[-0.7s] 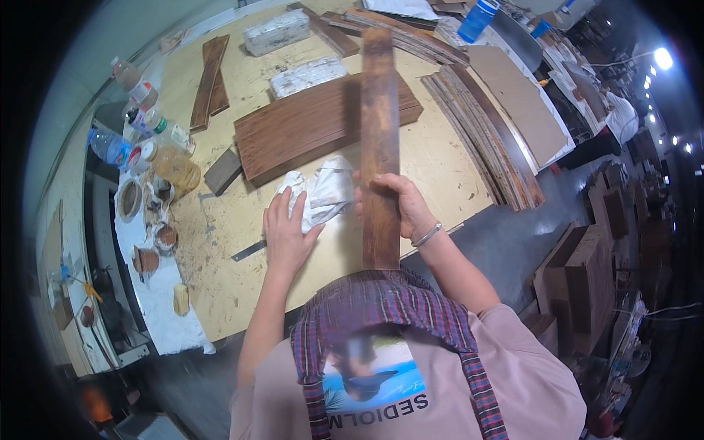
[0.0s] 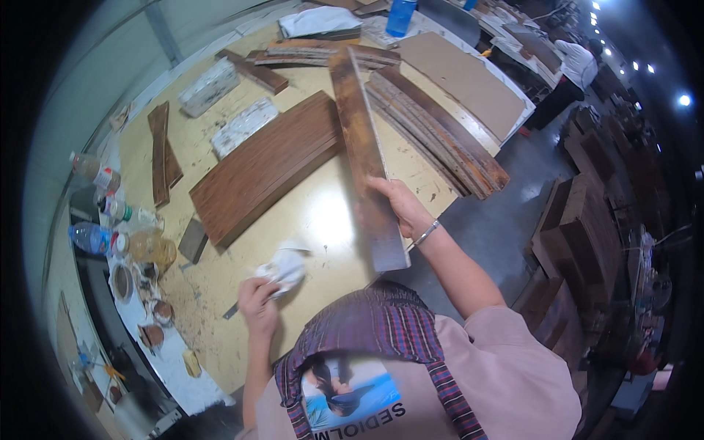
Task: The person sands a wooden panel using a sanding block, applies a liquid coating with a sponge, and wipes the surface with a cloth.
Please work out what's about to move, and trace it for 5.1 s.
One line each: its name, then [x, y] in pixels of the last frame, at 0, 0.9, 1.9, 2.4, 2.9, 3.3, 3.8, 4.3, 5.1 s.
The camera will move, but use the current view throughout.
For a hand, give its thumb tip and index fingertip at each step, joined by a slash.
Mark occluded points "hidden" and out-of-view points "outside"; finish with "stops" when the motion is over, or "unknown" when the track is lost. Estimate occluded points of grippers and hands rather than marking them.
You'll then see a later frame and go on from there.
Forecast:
dark stained wooden plank: [366, 159] [442, 108] [449, 123] stops
white cloth: [283, 271] [249, 273] [230, 282] [201, 294] stops
stack of brown wooden planks: [279, 179] [279, 179] [279, 179] [280, 177] [280, 176] [324, 207] [333, 224] [330, 223] [347, 181]
stack of brown wooden planks: [262, 154] [262, 154] [262, 154] [262, 154] [262, 154] [262, 154] [262, 154] [279, 148] [291, 190]
left hand: [269, 298]/[276, 289] [252, 306]/[250, 294] [228, 312]/[224, 304] [235, 255]/[206, 235] [238, 247]/[207, 228] [270, 278]/[255, 267] [280, 301]/[261, 294] [231, 208]/[210, 179] [253, 275]/[253, 258]
right hand: [371, 176]/[362, 192] [463, 149]/[479, 131] [422, 156]/[432, 130] [344, 142]/[348, 113] [341, 124]/[341, 114] [357, 120]/[372, 132] [324, 129]/[351, 133] [332, 132]/[350, 134] [298, 188]/[299, 200]

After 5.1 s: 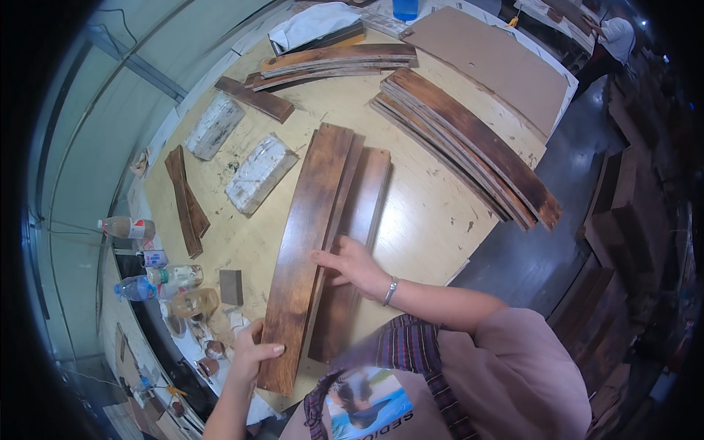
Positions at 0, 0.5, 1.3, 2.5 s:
stack of brown wooden planks: [357, 236] [357, 236] [357, 236] [339, 260]
stack of brown wooden planks: [308, 253] [333, 265] [345, 250] [316, 264]
left hand: [281, 348]/[282, 321] [306, 353]/[314, 332] [317, 325]/[295, 284] [320, 299]/[340, 293]
right hand: [313, 254]/[320, 256] [337, 263]/[346, 259] [349, 263]/[361, 240] [339, 255]/[338, 240]

